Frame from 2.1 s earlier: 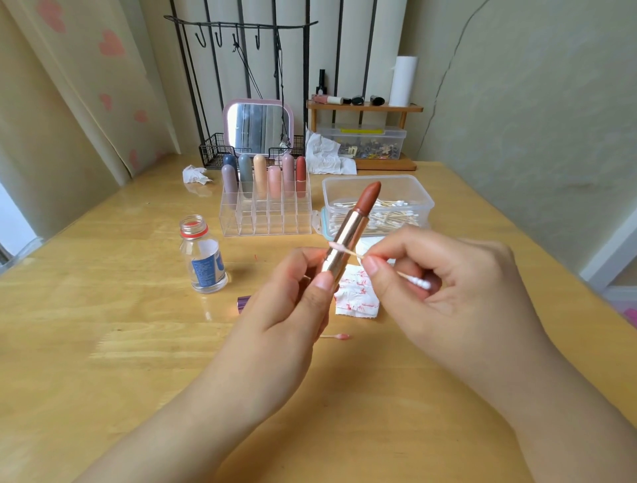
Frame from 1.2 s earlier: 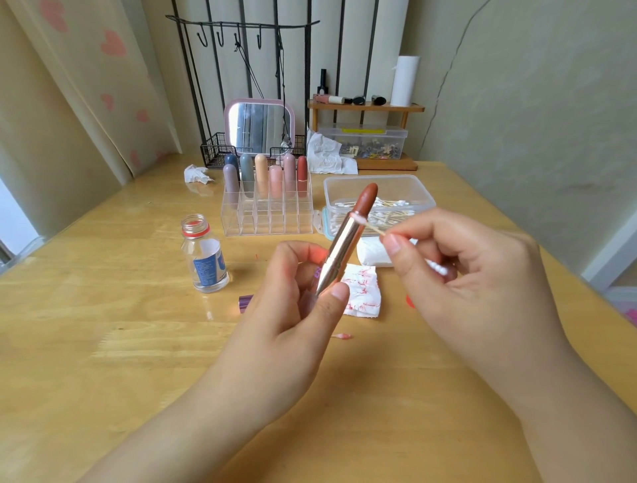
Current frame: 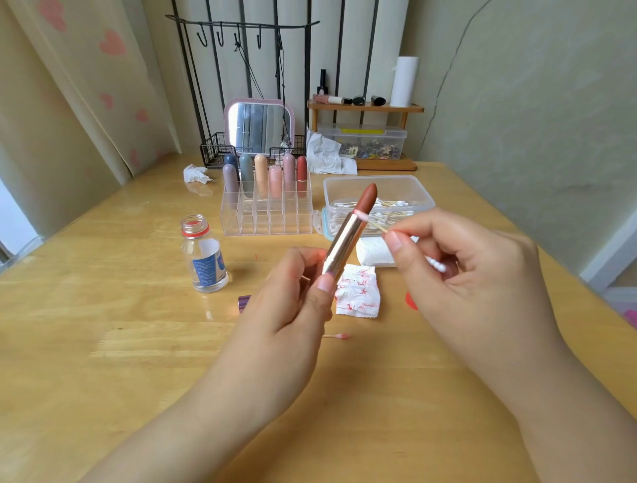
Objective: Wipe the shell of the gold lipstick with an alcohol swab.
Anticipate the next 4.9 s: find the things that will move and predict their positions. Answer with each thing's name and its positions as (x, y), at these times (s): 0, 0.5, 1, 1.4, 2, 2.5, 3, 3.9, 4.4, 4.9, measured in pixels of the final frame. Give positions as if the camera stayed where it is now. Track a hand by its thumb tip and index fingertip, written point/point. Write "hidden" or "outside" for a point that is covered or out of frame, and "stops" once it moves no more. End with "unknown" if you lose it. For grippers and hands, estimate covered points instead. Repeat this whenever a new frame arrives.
gold lipstick: (338, 252) (339, 252) (339, 253) (338, 255) (340, 257) (337, 255) (332, 248) (333, 250) (326, 246) (332, 244)
cotton swab with one pink and one white tip: (399, 241) (384, 256) (375, 269) (378, 261) (373, 265) (388, 247) (382, 258) (384, 265) (373, 257) (367, 259)
left hand: (327, 279)/(347, 265) (346, 271)/(343, 262) (346, 281)/(337, 265) (346, 285)/(337, 266) (349, 284)/(335, 269) (350, 271)/(339, 266) (328, 266)/(355, 275) (324, 268)/(357, 278) (331, 272)/(344, 259) (323, 263)/(355, 273)
right hand: (392, 236)/(391, 252) (371, 251)/(375, 267) (364, 261)/(367, 279) (367, 255)/(371, 273) (364, 260)/(366, 273) (378, 243)/(378, 257) (373, 253)/(372, 266) (371, 269)/(371, 284) (365, 257)/(363, 268) (357, 258)/(363, 284)

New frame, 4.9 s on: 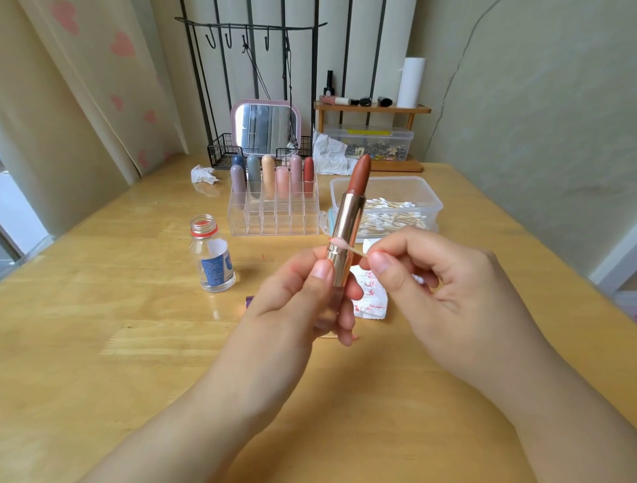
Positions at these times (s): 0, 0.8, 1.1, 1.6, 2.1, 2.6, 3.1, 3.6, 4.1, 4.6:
cotton swab with one pink and one white tip: (377, 261) (371, 262) (388, 258) (383, 257) (384, 259) (394, 256) (398, 255) (394, 255) (389, 258) (399, 256)
left hand: (333, 264)/(364, 274) (346, 276)/(361, 272) (340, 274)/(359, 267) (338, 268)/(376, 274) (351, 280)/(349, 269) (341, 268)/(380, 274) (344, 278)/(347, 275) (340, 249)/(377, 267) (343, 274)/(370, 274) (345, 261)/(376, 267)
right hand: (367, 259)/(373, 285) (364, 260)/(362, 286) (374, 253)/(379, 280) (369, 248)/(375, 280) (373, 256)/(377, 284) (379, 252)/(387, 280) (386, 246)/(382, 275) (384, 250)/(385, 277) (379, 252)/(382, 283) (385, 249)/(386, 279)

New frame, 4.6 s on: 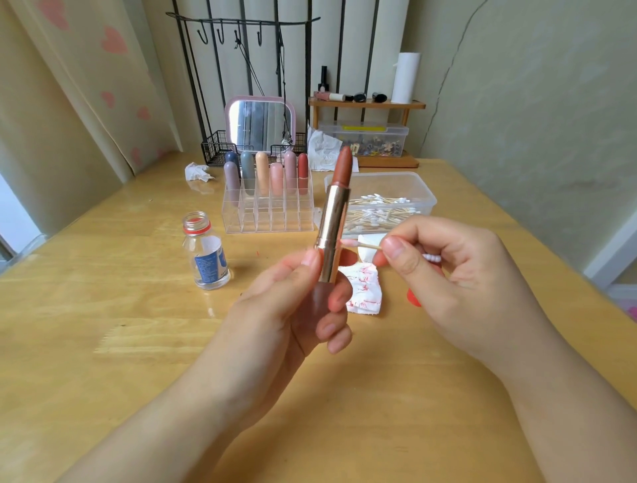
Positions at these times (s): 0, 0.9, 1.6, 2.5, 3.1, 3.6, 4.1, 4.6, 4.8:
cotton swab with one pink and one white tip: (390, 250) (383, 250) (383, 248) (380, 246) (388, 235) (386, 238) (383, 252) (389, 248) (382, 252)
left hand: (336, 255)/(367, 261) (335, 264)/(355, 274) (331, 262)/(360, 271) (328, 254)/(369, 263) (329, 260)/(365, 262) (327, 255)/(367, 258) (328, 258)/(370, 264) (324, 250)/(372, 265) (331, 256)/(358, 267)
right hand: (376, 243)/(377, 273) (371, 242)/(370, 267) (381, 229)/(382, 261) (379, 223)/(385, 269) (389, 214)/(390, 259) (378, 235)/(379, 243) (367, 246)/(375, 263) (371, 245)/(381, 256) (364, 251)/(376, 266)

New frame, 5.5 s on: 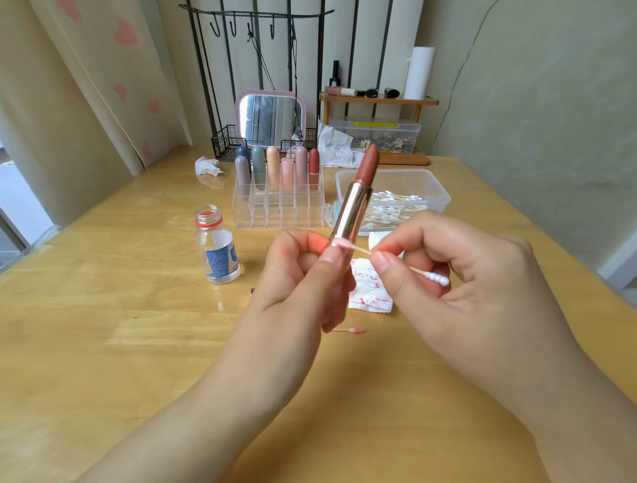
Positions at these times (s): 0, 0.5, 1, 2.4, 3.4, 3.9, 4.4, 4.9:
gold lipstick: (344, 233) (355, 245) (343, 245) (346, 231) (361, 242) (343, 242) (317, 255) (321, 264)
cotton swab with one pink and one white tip: (391, 262) (388, 260) (393, 260) (409, 247) (421, 230) (388, 257) (393, 264) (388, 286)
left hand: (340, 255)/(342, 257) (367, 278)/(362, 255) (368, 272)/(347, 257) (347, 258)/(376, 266) (353, 274)/(366, 269) (356, 258)/(351, 249) (323, 274)/(326, 266) (327, 288)/(326, 271)
right hand: (375, 260)/(380, 273) (373, 259)/(378, 272) (375, 260)/(383, 274) (397, 247)/(395, 249) (411, 226)/(402, 234) (374, 258)/(378, 271) (387, 261)/(391, 276) (384, 276)/(384, 294)

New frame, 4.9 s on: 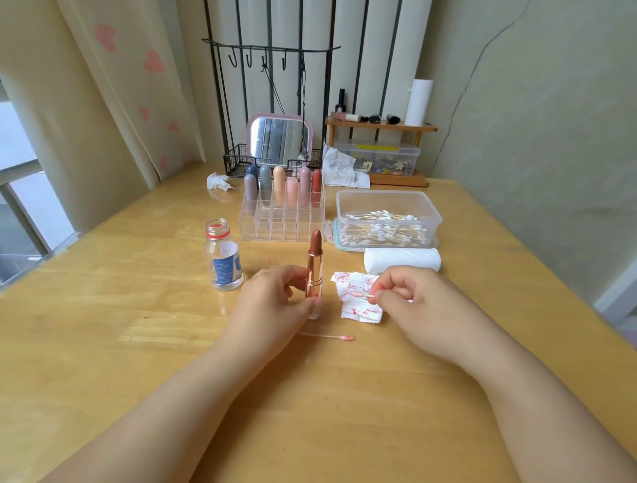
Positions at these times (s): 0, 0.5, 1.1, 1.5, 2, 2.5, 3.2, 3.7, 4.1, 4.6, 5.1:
metallic purple lipstick cap: hidden (278, 299) (292, 277) (298, 287) (305, 290) (304, 290) (304, 295) (297, 292) (299, 299) (297, 294) (276, 284)
cotton swab with one pink and one white tip: (375, 297) (370, 295) (362, 287) (359, 287) (364, 289) (346, 302) (347, 296) (349, 305) (342, 306) (341, 304) (356, 307)
left hand: (321, 298)/(320, 282) (282, 289)/(279, 267) (285, 269)/(300, 279) (303, 274)/(303, 300) (303, 281)/(313, 312) (304, 281)/(312, 304) (306, 285)/(314, 310) (301, 283)/(309, 305) (303, 292)/(317, 311) (311, 291)/(310, 303) (274, 275)/(276, 277)
right hand: (372, 288)/(371, 304) (370, 289)/(364, 302) (351, 286)/(351, 294) (349, 295)/(344, 301) (353, 287)/(344, 296) (339, 299)/(341, 307) (342, 296)/(346, 307) (341, 304)/(351, 315) (335, 307)/(339, 308) (329, 305)/(334, 303) (351, 304)/(354, 314)

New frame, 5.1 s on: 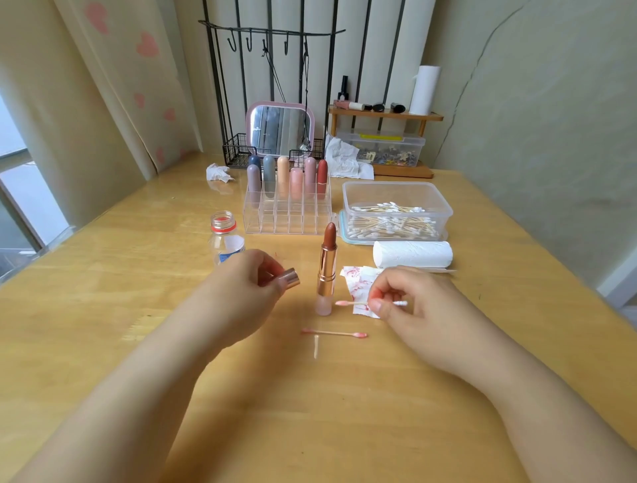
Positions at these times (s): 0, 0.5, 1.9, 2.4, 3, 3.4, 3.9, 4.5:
gold lipstick: (326, 270) (326, 270) (361, 265) (355, 256) (290, 234) (277, 250) (312, 251) (317, 271)
metallic purple lipstick cap: (287, 280) (289, 292) hidden hidden (280, 294) (273, 301) (343, 193) (334, 237)
cotton swab with one pink and one white tip: (370, 303) (357, 319) (362, 325) stops
left hand: (284, 271)/(286, 272) (291, 288)/(292, 274) (357, 286)/(388, 295) (378, 287)/(360, 276) (300, 246)/(301, 248) (285, 260)/(277, 259) (313, 270)/(304, 271) (323, 269)/(326, 282)
right hand: (366, 300)/(371, 311) (351, 313)/(346, 315) (359, 235)/(338, 251) (359, 223)/(341, 234) (324, 264)/(317, 252) (289, 299)/(276, 293) (342, 204)/(336, 196) (336, 243)/(327, 208)

